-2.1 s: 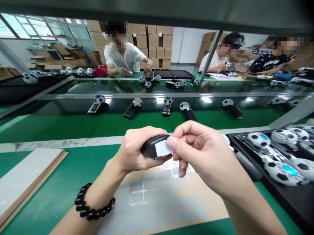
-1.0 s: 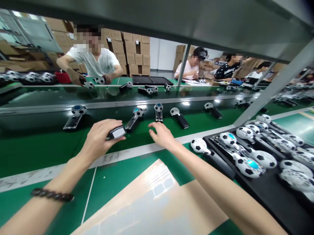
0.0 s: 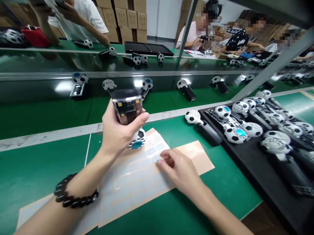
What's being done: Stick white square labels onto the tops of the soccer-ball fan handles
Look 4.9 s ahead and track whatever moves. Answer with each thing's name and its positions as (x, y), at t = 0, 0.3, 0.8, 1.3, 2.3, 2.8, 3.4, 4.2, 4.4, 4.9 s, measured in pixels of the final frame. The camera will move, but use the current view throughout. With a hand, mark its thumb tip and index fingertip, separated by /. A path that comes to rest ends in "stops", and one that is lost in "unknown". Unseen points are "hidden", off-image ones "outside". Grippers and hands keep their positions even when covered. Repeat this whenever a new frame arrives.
soccer-ball handheld fan: hidden hidden hidden hidden hidden (101, 106) (121, 90) stops
soccer-ball handheld fan: (146, 88) (146, 88) (146, 88) (146, 88) (146, 88) (146, 88) (183, 89) (203, 126) stops
soccer-ball handheld fan: (78, 85) (78, 85) (78, 85) (78, 85) (78, 85) (78, 85) (78, 85) (121, 119) (139, 133) (128, 135)
white square label: hidden hidden (163, 165) (121, 129) (135, 128) (112, 112) hidden hidden hidden hidden
left hand: (149, 114)/(138, 110) (152, 128)/(142, 122) (154, 135)/(147, 124) (137, 132)/(131, 118) (136, 129)/(134, 119) (116, 120)/(116, 104) (127, 96)/(127, 88) unknown
right hand: (162, 160)/(161, 159) (159, 162)/(157, 161) (162, 156)/(169, 163) (115, 129)/(137, 126) (132, 103)/(144, 118) (155, 99)/(156, 97) (195, 96)/(188, 94) (175, 171)/(172, 172) (175, 172)/(172, 173) (180, 158)/(186, 168)

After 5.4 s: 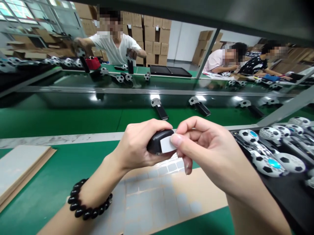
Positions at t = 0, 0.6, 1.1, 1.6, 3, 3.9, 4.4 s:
soccer-ball handheld fan: (160, 142) (161, 143) (161, 143) (161, 143) (170, 143) (162, 135) (166, 135)
white square label: (167, 144) (167, 144) (166, 144) (166, 144) (168, 144) (162, 137) (165, 137)
left hand: (178, 147)/(172, 134) (178, 146)/(173, 134) (179, 146)/(173, 133) (180, 146)/(173, 134) (178, 149)/(180, 139) (174, 142)/(167, 126) (176, 138)/(168, 126)
right hand: (166, 139)/(176, 142) (165, 141)/(176, 141) (166, 140)/(176, 141) (165, 142)/(175, 142) (166, 153)/(170, 138) (170, 138)/(165, 135) (171, 134)/(168, 132)

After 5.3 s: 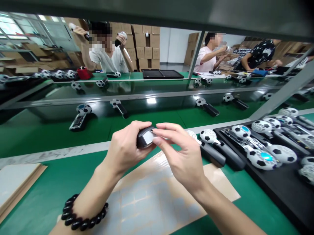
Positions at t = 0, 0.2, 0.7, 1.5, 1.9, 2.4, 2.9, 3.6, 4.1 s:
soccer-ball handheld fan: (146, 137) (149, 142) (148, 151) (148, 152) (149, 152) (149, 153) (149, 152) (148, 152) (133, 135)
white square label: (149, 137) (153, 141) (157, 150) (154, 154) (154, 153) (154, 153) (154, 153) (151, 151) (133, 138)
left hand: (157, 136)/(153, 128) (158, 138)/(153, 129) (163, 153)/(160, 141) (165, 154)/(161, 141) (165, 155)/(162, 142) (167, 156)/(162, 142) (166, 156)/(161, 142) (164, 156)/(159, 140) (137, 141)/(140, 130)
right hand: (156, 136)/(150, 135) (163, 136)/(159, 144) (150, 149)/(166, 150) (148, 156)/(165, 154) (147, 155)/(165, 153) (147, 154)/(165, 153) (148, 155)/(166, 153) (159, 135)/(166, 132) (162, 114)/(162, 114)

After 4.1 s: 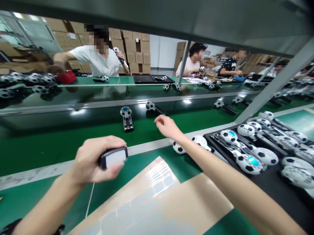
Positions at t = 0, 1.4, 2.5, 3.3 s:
soccer-ball handheld fan: (113, 157) hidden (78, 165) (78, 165)
soccer-ball handheld fan: (127, 118) hidden (92, 210) (93, 217)
white square label: hidden hidden (104, 209) (112, 208)
right hand: (152, 123)/(153, 122) (195, 234)/outside (101, 208)/(115, 200) (120, 188)/(119, 215)

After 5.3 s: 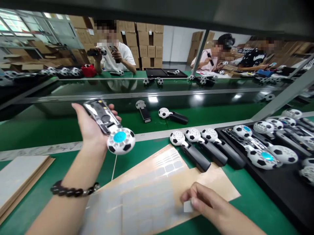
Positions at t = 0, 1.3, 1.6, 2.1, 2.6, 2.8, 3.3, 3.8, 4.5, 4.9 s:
soccer-ball handheld fan: (189, 149) (189, 149) (189, 149) (189, 149) (189, 149) (189, 149) (189, 149) (184, 144) (149, 138) (151, 137)
soccer-ball handheld fan: (110, 127) (137, 147) (137, 147) (136, 149) (137, 149) (141, 149) (149, 136) (148, 114) stops
white square label: (188, 206) (148, 147) (146, 148) (145, 149) (145, 149) (151, 148) (150, 137) hidden hidden hidden
left hand: (71, 94)/(106, 107) (160, 152)/(157, 136) (159, 151)/(156, 137) (160, 153)/(157, 139) (160, 153)/(158, 139) (161, 152)/(158, 138) (161, 149)/(160, 129) (161, 142)/(165, 122) (165, 133)/(157, 133) (167, 143)/(156, 133)
right hand: (189, 191)/(194, 205) (146, 144)/(158, 147) (146, 145)/(156, 147) (143, 146)/(157, 149) (146, 143)/(156, 149) (160, 125)/(163, 134) (181, 136)/(176, 136) (188, 150)/(184, 144) (187, 208)/(186, 210) (197, 200)/(201, 217)

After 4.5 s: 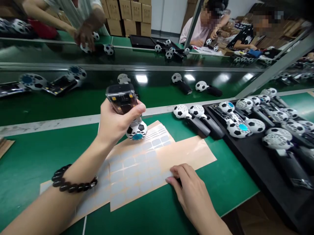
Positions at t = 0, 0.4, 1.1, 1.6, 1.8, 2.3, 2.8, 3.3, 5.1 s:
soccer-ball handheld fan: (129, 111) (131, 109) (117, 114) (120, 116) (122, 116) (123, 117) (122, 118) (130, 112) (168, 73)
soccer-ball handheld fan: (66, 80) (66, 80) (66, 80) (66, 80) (66, 80) (66, 80) (66, 80) (66, 80) (123, 108)
white square label: hidden (180, 180) (115, 111) (120, 114) (120, 113) (120, 114) (121, 114) (133, 112) hidden
left hand: (147, 105)/(139, 106) (149, 116)/(137, 105) (136, 117)/(126, 103) (137, 118)/(129, 106) (136, 117)/(131, 107) (136, 118)/(130, 107) (135, 116)/(131, 107) (139, 119)/(134, 96) (144, 102)/(134, 100)
right hand: (171, 174)/(170, 175) (180, 167)/(182, 179) (121, 103)/(122, 111) (124, 107)/(125, 113) (125, 105)/(125, 110) (124, 106)/(125, 112) (127, 100)/(126, 116) (131, 101)/(121, 107) (167, 157)/(169, 163)

